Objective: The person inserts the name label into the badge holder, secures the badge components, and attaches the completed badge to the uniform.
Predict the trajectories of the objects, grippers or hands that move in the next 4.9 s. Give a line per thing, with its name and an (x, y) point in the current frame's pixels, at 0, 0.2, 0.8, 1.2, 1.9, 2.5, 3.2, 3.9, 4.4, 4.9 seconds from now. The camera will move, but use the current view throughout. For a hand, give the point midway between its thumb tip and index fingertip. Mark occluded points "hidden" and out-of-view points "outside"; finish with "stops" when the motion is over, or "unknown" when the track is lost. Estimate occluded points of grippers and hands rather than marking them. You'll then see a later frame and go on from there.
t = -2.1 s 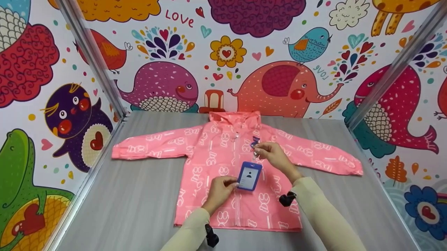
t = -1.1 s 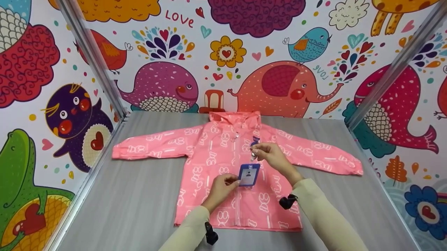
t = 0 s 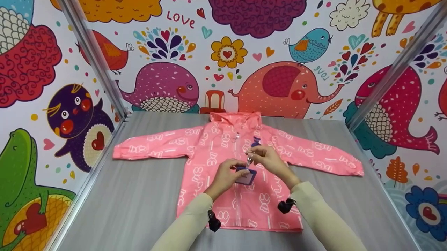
blue badge holder with clip: (246, 176) (245, 176) (243, 179) (244, 178) (245, 179) (246, 180) (249, 179) (249, 176) (250, 172) (252, 170)
left hand: (249, 171) (249, 170) (248, 170) (248, 170) (249, 168) (247, 169) (246, 169) (248, 164) (247, 152) (249, 147)
right hand: (248, 158) (247, 159) (246, 160) (245, 161) (247, 156) (251, 157) (254, 154) (254, 152) (256, 148) (262, 147)

